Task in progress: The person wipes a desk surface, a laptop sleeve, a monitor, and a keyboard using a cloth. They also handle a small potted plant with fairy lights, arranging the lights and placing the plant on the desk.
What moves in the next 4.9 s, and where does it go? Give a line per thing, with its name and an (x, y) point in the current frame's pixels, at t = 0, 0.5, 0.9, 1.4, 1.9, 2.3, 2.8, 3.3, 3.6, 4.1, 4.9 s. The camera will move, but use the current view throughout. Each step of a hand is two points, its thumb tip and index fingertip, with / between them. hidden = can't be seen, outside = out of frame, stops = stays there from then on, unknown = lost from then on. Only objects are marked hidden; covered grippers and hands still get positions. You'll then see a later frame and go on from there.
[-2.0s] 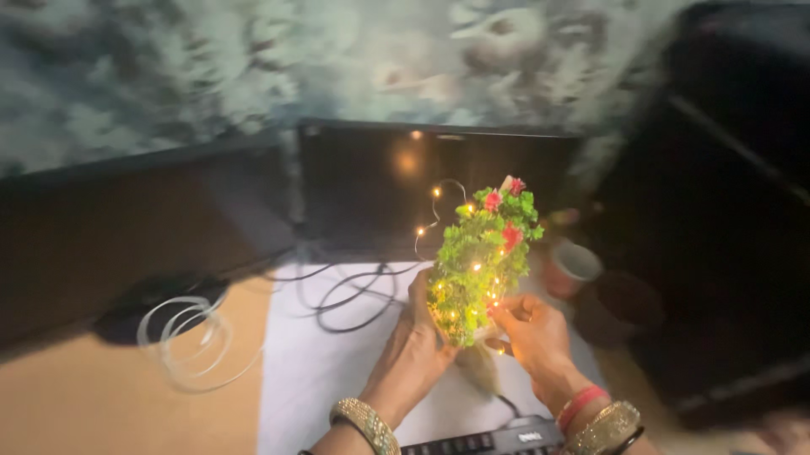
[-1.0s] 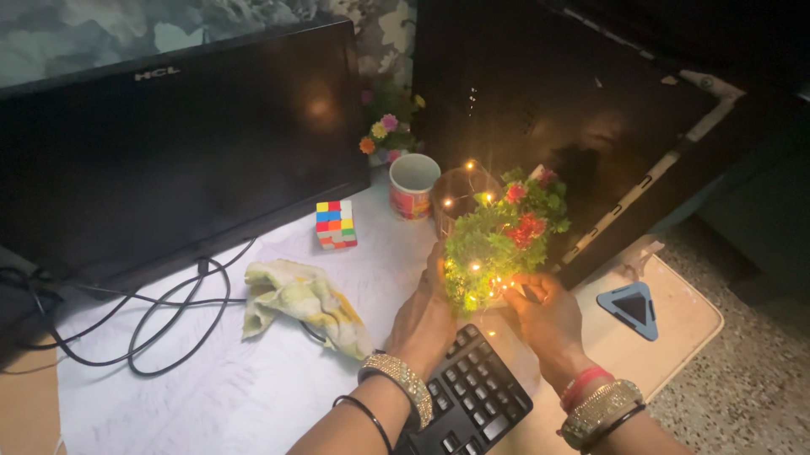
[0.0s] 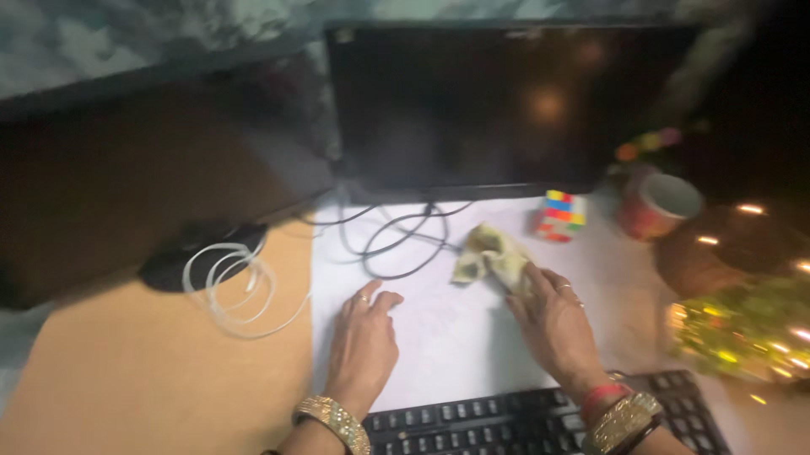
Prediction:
yellow and white cloth: (491, 259) (410, 274) (403, 283) (381, 285) (377, 265) stops
white charging cable: (234, 288) (234, 288) (234, 288) (242, 340) (264, 344) (289, 329) (275, 170) (528, 182) (721, 178) (750, 175) outside
left hand: (386, 325)/(396, 304) (319, 353)/(315, 325) (326, 340)/(312, 299) (237, 380)/(239, 360) (206, 351)/(234, 347) (172, 284)/(200, 297) (137, 183)/(184, 170) (424, 143)/(455, 147) (789, 119)/(771, 151) (770, 87)/(745, 123) (808, 186)/(778, 141)
right hand: (514, 301)/(529, 264) (443, 292)/(459, 281) (419, 285)/(429, 261) (366, 346)/(394, 298) (266, 368)/(287, 287) (177, 325)/(189, 289) (303, 362)/(322, 333) (647, 85)/(642, 144) outside outside outside

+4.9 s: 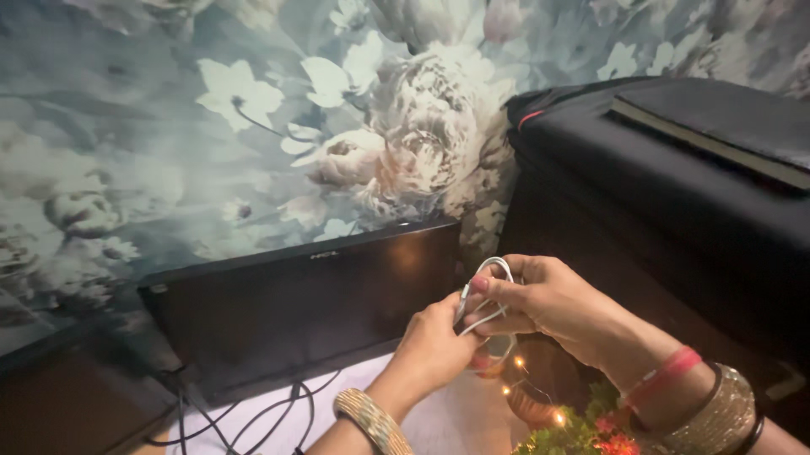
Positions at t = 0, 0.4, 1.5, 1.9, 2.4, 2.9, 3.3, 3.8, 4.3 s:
white charging cable: (485, 297) (504, 293) (549, 322) (545, 343) (546, 336) (543, 372) (552, 380) (542, 376) hidden
left hand: (488, 336)/(476, 304) (514, 344)/(508, 336) (541, 350)/(527, 290) (500, 334)/(510, 303) (521, 323)/(522, 312) (518, 351)/(528, 342) (513, 347)/(519, 346) (366, 392)/(377, 380) outside
right hand: (482, 274)/(476, 292) (487, 270)/(474, 280) (546, 298)/(544, 289) (551, 317)/(550, 315) (553, 321)/(559, 319) (560, 380)/(544, 363) (560, 349)/(539, 338) (409, 369)/(402, 354) outside

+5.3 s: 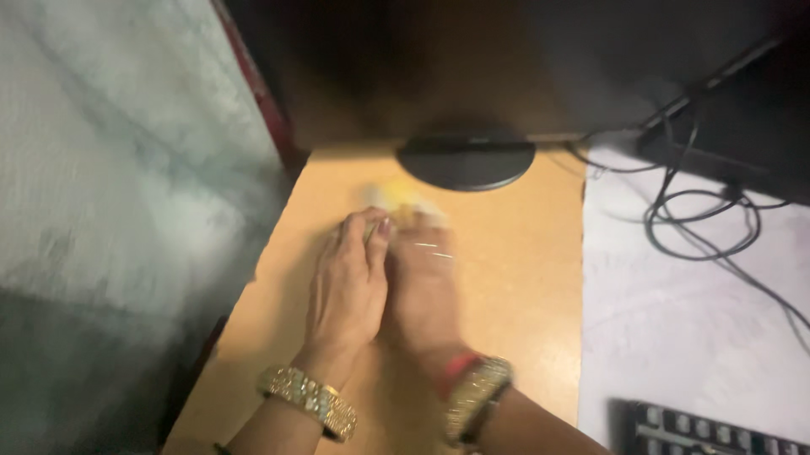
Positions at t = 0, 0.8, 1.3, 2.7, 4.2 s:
yellow and white cloth: (400, 205) (358, 283) (348, 351) (612, 375) (541, 281)
black pen: hidden hidden hidden (548, 412) (416, 311)
left hand: (377, 226)/(374, 218) (306, 246)/(300, 233) (448, 316)/(439, 308) (535, 397)/(531, 360) (400, 332)/(404, 302)
right hand: (392, 264)/(394, 233) (385, 290)/(365, 267) (452, 379)/(442, 350) outside/(613, 389) (571, 323)/(562, 274)

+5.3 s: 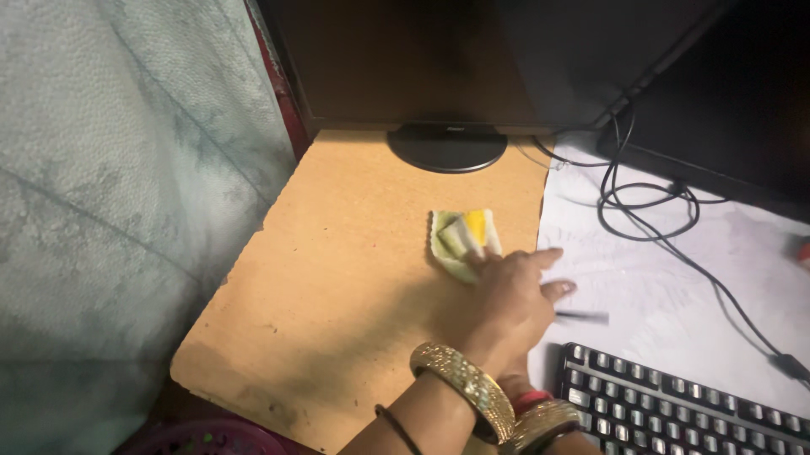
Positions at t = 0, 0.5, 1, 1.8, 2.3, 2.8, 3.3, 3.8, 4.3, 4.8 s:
yellow and white cloth: (463, 243) (453, 187) (176, 394) (514, 243) (553, 194) (530, 170) (488, 155) (462, 144) (384, 149) (399, 148)
black pen: (581, 317) (599, 343) (599, 343) (599, 343) hidden hidden hidden hidden hidden hidden
left hand: (563, 272)/(562, 245) (308, 247)/(304, 232) (244, 272)/(237, 265) (384, 314)/(369, 290) (403, 251)/(371, 215) (416, 233)/(382, 191) (413, 191)/(339, 135) (413, 186)/(353, 130) (405, 186)/(413, 140) (406, 153)/(389, 128)
right hand: (491, 290)/(483, 260) (443, 235)/(450, 194) (242, 417)/(227, 395) (500, 281)/(523, 244) (536, 213)/(568, 181) (529, 191)/(542, 177) (456, 185)/(481, 154) (452, 151)/(478, 135) (434, 175)/(437, 142) (449, 159)/(460, 142)

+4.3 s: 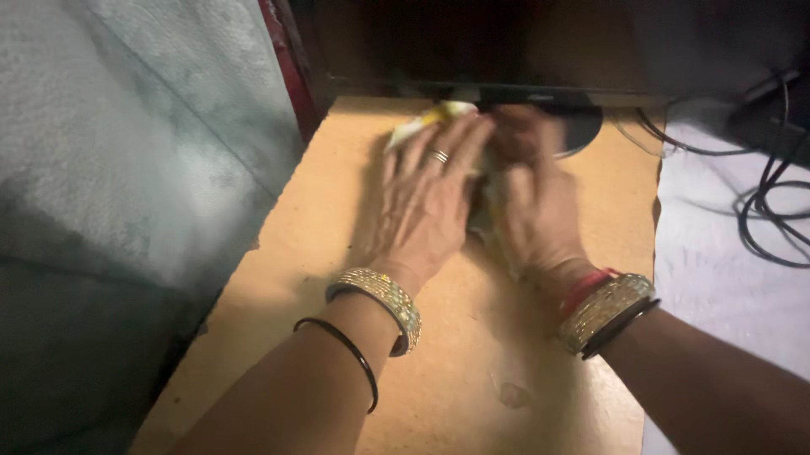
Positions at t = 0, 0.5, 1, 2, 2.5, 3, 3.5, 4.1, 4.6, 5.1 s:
yellow and white cloth: (437, 126) (456, 124) (503, 124) (545, 129) (560, 190) hidden outside outside outside outside
black monitor with oval base: (525, 44) (525, 44) (525, 44) (525, 44) (525, 44) (525, 44) (610, 13) outside outside outside
left hand: (467, 181)/(486, 114) (467, 132)/(441, 94) (478, 106)/(458, 146) (530, 171)/(533, 113) (530, 165)/(548, 106) unknown
right hand: (509, 165)/(513, 115) (522, 140)/(538, 115) (546, 128)/(564, 112) (548, 152)/(566, 122) (571, 265)/(558, 225) unknown

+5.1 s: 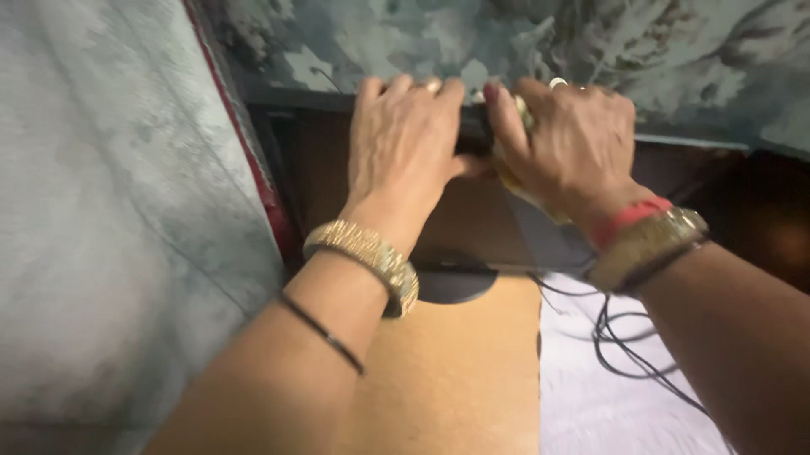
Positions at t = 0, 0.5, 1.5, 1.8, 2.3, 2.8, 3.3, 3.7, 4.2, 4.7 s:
yellow and white cloth: (519, 139) (517, 134) (509, 84) (661, 103) (469, 298) (524, 321) (464, 310) (528, 323) (449, 328) (408, 367)
black monitor with oval base: (468, 196) (469, 182) (484, 190) (426, 265) stops
left hand: (477, 160)/(449, 100) (504, 133)/(448, 87) (503, 136)/(491, 75) (460, 193)/(445, 81) (421, 320)/(416, 291) (402, 294)/(397, 281) (396, 289)/(386, 276) (410, 307)/(392, 284) (375, 307)/(359, 283) (357, 343)/(354, 338)
right hand: (493, 98)/(521, 120) (507, 46)/(522, 91) (514, 80)/(528, 97) (584, 166)/(623, 117) (459, 317)/(459, 298) (454, 292)/(474, 287) (391, 325)/(394, 284) (456, 305)/(467, 307) (387, 341)/(394, 302) (349, 427)/(349, 378)

